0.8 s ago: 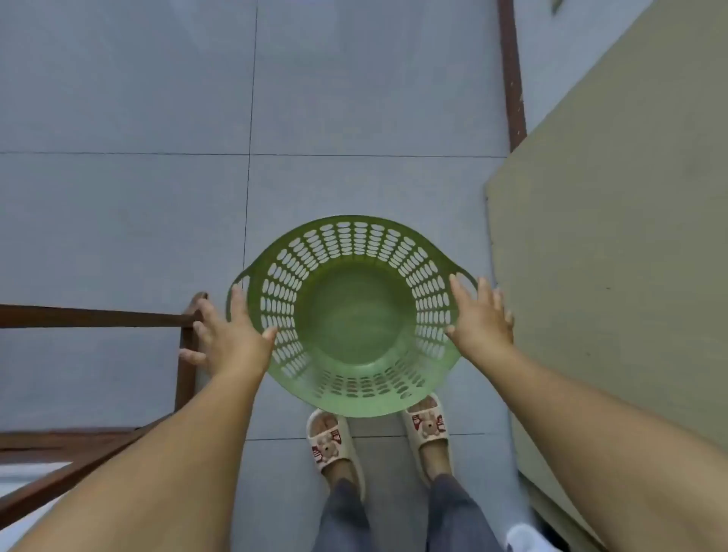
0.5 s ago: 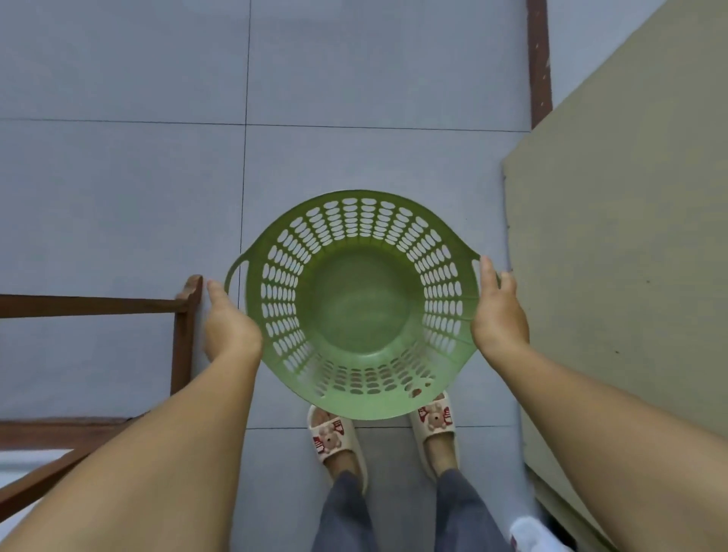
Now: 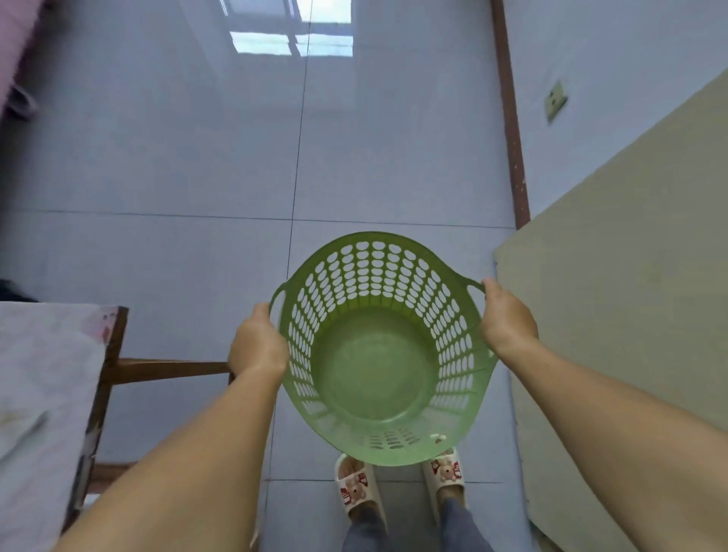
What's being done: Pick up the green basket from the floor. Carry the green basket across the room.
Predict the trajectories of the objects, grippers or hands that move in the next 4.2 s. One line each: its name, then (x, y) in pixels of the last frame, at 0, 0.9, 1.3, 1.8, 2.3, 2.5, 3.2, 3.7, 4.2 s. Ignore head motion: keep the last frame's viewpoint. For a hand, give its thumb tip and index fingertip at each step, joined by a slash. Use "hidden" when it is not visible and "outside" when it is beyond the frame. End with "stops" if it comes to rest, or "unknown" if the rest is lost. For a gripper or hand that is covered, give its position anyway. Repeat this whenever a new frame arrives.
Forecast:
green plastic laundry basket: (380, 347) outside outside outside outside outside outside outside outside
left hand: (259, 327)/(270, 314) outside outside outside outside outside outside outside outside
right hand: (499, 312)/(484, 289) outside outside outside outside outside outside outside outside

